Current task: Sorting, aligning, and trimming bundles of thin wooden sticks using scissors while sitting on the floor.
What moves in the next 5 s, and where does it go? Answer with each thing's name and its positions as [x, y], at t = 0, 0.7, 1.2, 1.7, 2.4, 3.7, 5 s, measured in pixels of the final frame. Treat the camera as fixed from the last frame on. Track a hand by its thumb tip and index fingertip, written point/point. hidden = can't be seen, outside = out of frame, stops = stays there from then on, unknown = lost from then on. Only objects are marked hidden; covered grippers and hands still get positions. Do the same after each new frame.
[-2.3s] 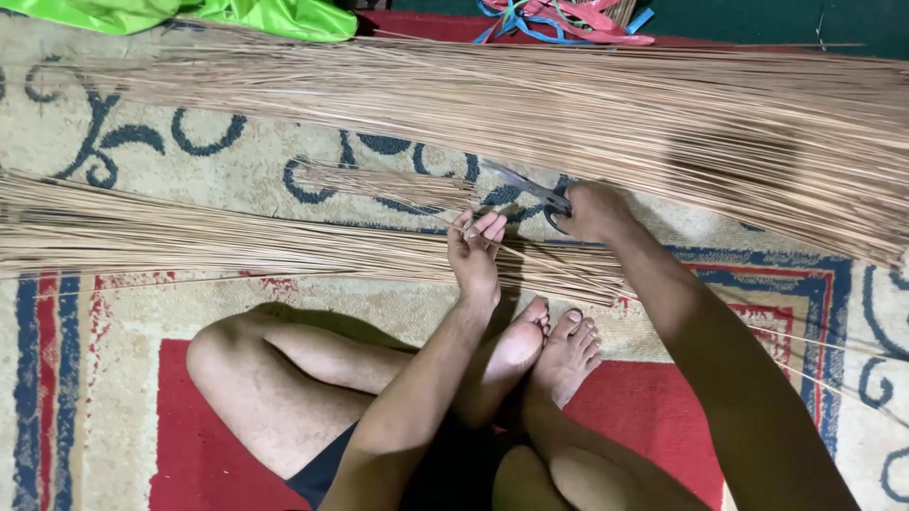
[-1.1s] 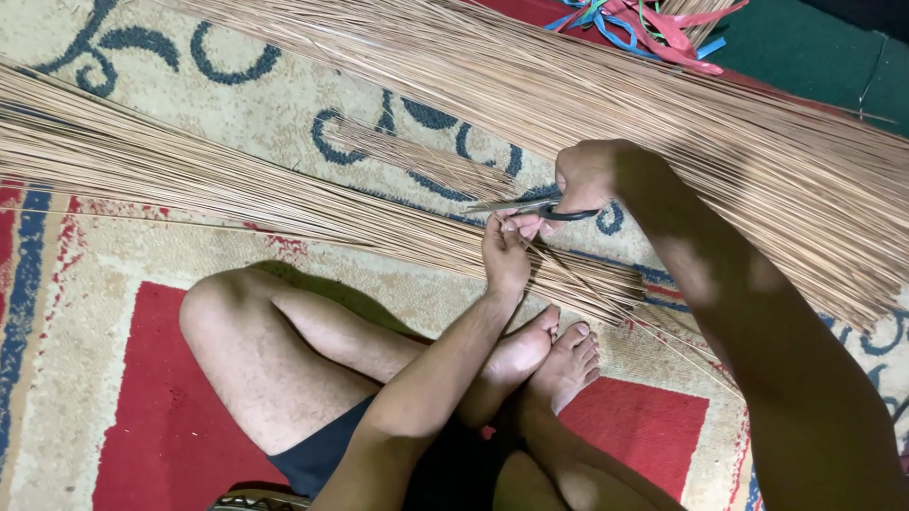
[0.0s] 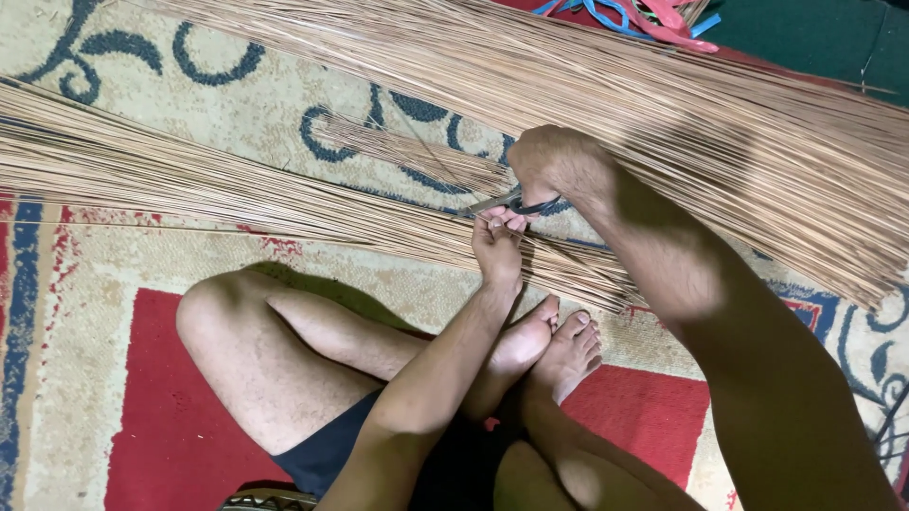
black-handled scissors: [511, 200] [583, 184] [596, 192] stops
pair of long thin wooden sticks: [625, 295] [680, 325] [682, 316] [690, 312] [660, 298] [423, 218] hidden
thin stick tip piece: [433, 156] [392, 121] stops
left hand: [492, 219]/[499, 208] [489, 222]/[496, 211] [458, 204]/[461, 194] [522, 258]/[536, 242] [517, 265]/[527, 245] [448, 233]/[450, 231] [489, 272]/[491, 229]
right hand: [536, 214]/[549, 188] [613, 213]/[613, 195] [570, 263]/[564, 267] [547, 256]/[533, 243] [578, 271]/[573, 268] [652, 276]/[634, 269] [648, 272]/[655, 254]

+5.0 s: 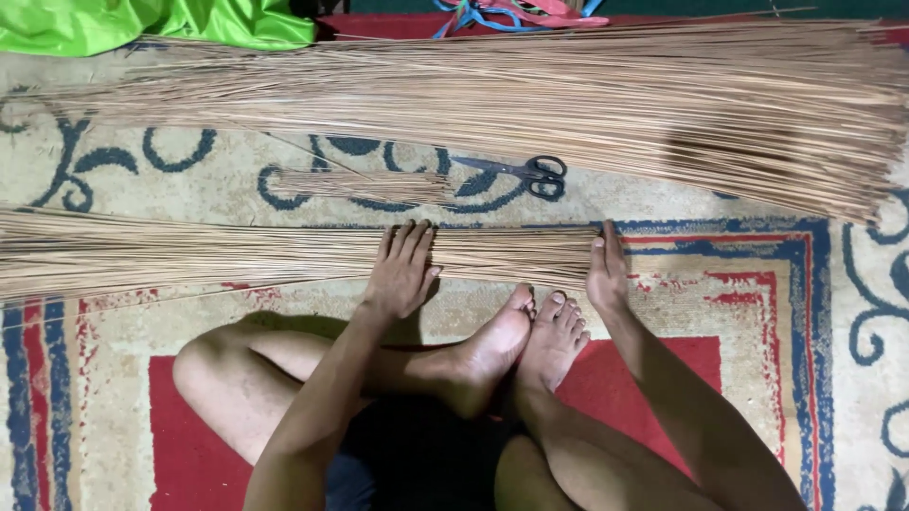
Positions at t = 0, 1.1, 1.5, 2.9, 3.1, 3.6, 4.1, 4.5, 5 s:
thin stick tip piece: [324, 159] [324, 159] [333, 162] [464, 207] [476, 220] [483, 229] [500, 228] hidden hidden
left hand: [439, 270]/[431, 231] [375, 186]/[380, 171] [387, 187]/[387, 175] [445, 213]/[446, 214] [454, 223]/[459, 222] [446, 228]/[448, 228] [400, 220]/[398, 219] [471, 267]/[479, 266] [461, 269]/[468, 269]
right hand: [597, 236]/[605, 219] [449, 155]/[452, 149] [451, 148]/[453, 145] [507, 216]/[505, 212] [499, 227]/[497, 223] [520, 231]/[520, 229] [577, 231]/[573, 227] [580, 274]/[578, 259] [587, 279]/[594, 274]

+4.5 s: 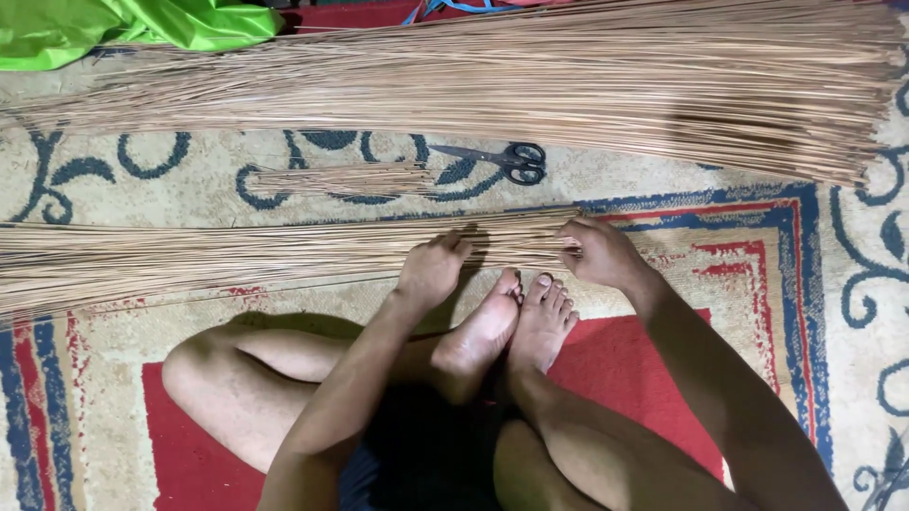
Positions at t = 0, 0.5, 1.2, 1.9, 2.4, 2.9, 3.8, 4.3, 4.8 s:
pair of long thin wooden sticks: hidden hidden [299, 234] [308, 205] [312, 204] [312, 215] [319, 215] [342, 212] [375, 211]
left hand: [454, 257]/[462, 255] [445, 259]/[452, 259] [447, 229]/[451, 229] [470, 205]/[469, 211] [459, 199]/[458, 208] [457, 204]/[460, 213] [453, 203]/[452, 214] [477, 218]/[480, 228] [431, 219]/[433, 227]
right hand: [565, 256]/[562, 240] [575, 260]/[580, 255] [573, 202]/[584, 188] [610, 191]/[613, 191] [613, 188]/[615, 189] [600, 191]/[619, 182] [611, 179]/[643, 166] [517, 231]/[517, 231] [538, 224]/[541, 228]

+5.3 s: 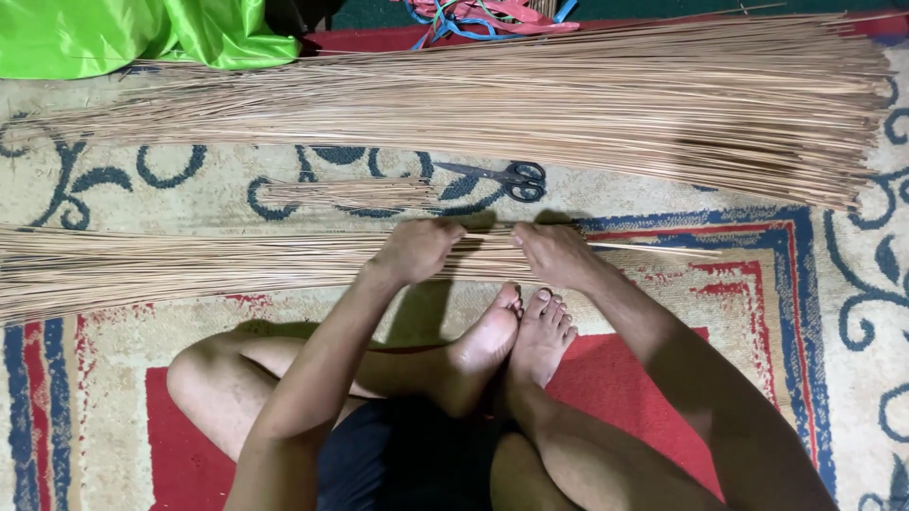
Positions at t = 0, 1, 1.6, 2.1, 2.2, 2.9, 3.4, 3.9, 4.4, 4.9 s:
black-handled scissors: [501, 176] [501, 176] [501, 176] [501, 176] [501, 176] [501, 176] [501, 176] [519, 181] [502, 189] [471, 203]
pair of long thin wooden sticks: [433, 231] [524, 238] [617, 246] [621, 257] [648, 257] [660, 261] [661, 271] [647, 268] [617, 266] [597, 282]
left hand: [445, 246]/[457, 238] [418, 243]/[427, 242] [429, 243]/[428, 242] [436, 251]/[442, 245] [409, 247]/[418, 241] [437, 253]/[427, 245] [430, 226]/[433, 204] [427, 231]/[434, 214] [426, 234]/[433, 219] [433, 232]/[441, 217]
right hand: [529, 246]/[523, 243] [540, 246]/[537, 249] [565, 246]/[554, 248] [512, 255]/[509, 261] [521, 249]/[517, 256] [468, 230]/[463, 242] [473, 241]/[469, 253] [548, 199]/[553, 177] [519, 216]/[525, 200] [487, 215]/[514, 201]

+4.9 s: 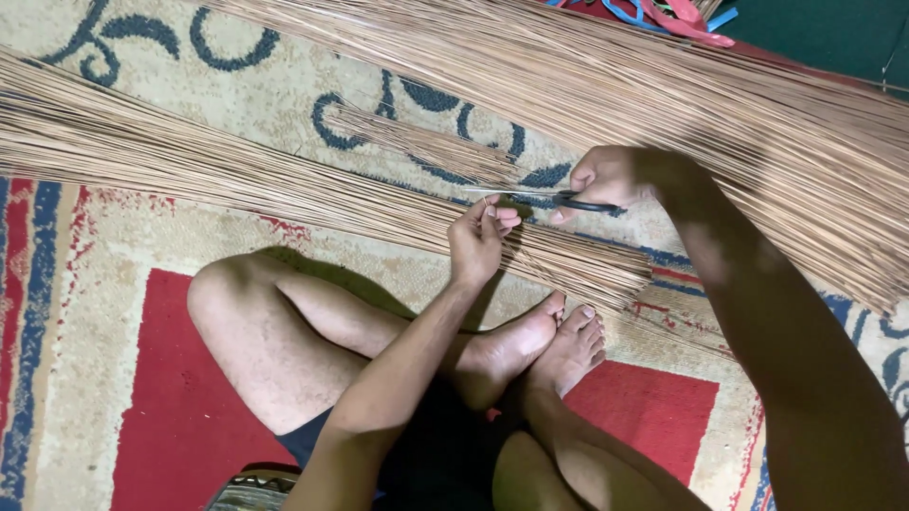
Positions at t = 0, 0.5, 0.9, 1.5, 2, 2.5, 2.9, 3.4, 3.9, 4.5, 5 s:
black-handled scissors: [548, 197] [541, 200] [536, 199] [534, 199] [531, 198] [523, 194] [528, 174] [571, 172] [580, 175] stops
pair of long thin wooden sticks: [646, 325] [645, 333] [646, 336] [646, 336] [642, 335] [642, 335] [652, 325] [684, 313] [648, 283] [659, 276] [642, 263]
short thin stick offcut: hidden hidden hidden hidden hidden [470, 167] [429, 133] stops
left hand: [488, 209]/[500, 194] [494, 213]/[504, 199] [494, 214]/[503, 200] [492, 215]/[503, 200] [490, 212]/[500, 198] [483, 213]/[493, 200] [472, 217]/[483, 203] [464, 200]/[478, 190] [388, 157]/[386, 147] [485, 220]/[492, 216] [509, 226]/[511, 204]
right hand: [564, 219]/[592, 211] [555, 222]/[586, 212] [556, 223]/[584, 211] [552, 220]/[582, 210] [552, 219]/[580, 209] [545, 221]/[574, 204] [552, 199]/[574, 187] [599, 192]/[603, 175] [568, 238]/[558, 236] [559, 245]/[555, 240] [568, 243]/[564, 241]

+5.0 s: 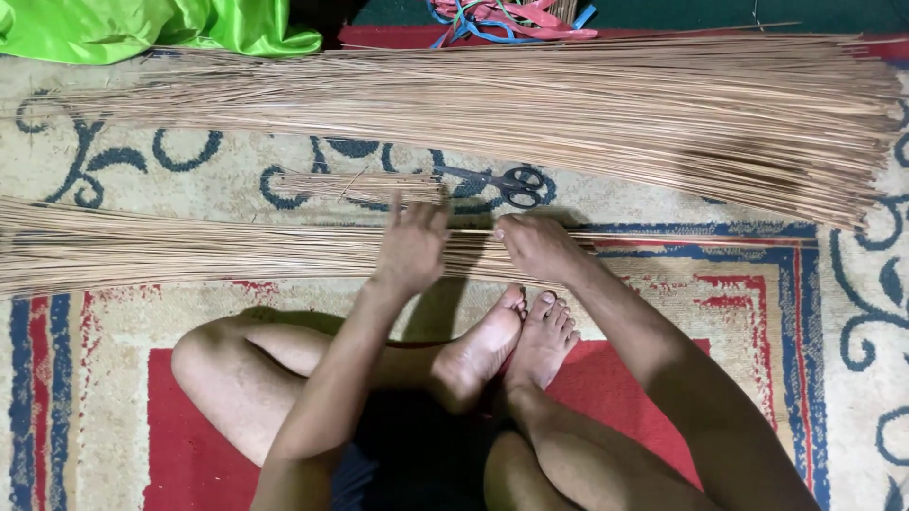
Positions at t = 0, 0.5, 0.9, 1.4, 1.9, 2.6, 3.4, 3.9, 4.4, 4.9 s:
pair of long thin wooden sticks: [575, 237] [474, 227] [417, 238] [362, 228] hidden hidden hidden hidden hidden hidden
left hand: [443, 236]/[444, 219] [354, 241]/[359, 233] [446, 253]/[456, 246] [412, 237]/[416, 240] [420, 255]/[417, 254] [432, 282]/[430, 221] [435, 281]/[436, 223] [442, 281]/[438, 218] [367, 189]/[351, 151] [368, 192]/[377, 172]
right hand: [507, 240]/[505, 239] [539, 232]/[537, 228] [492, 247]/[490, 244] [585, 240]/[578, 235] [577, 267]/[574, 261] [572, 289]/[592, 234] [575, 276]/[593, 219] [536, 250]/[544, 199] [460, 208]/[449, 165] [434, 170]/[422, 134]

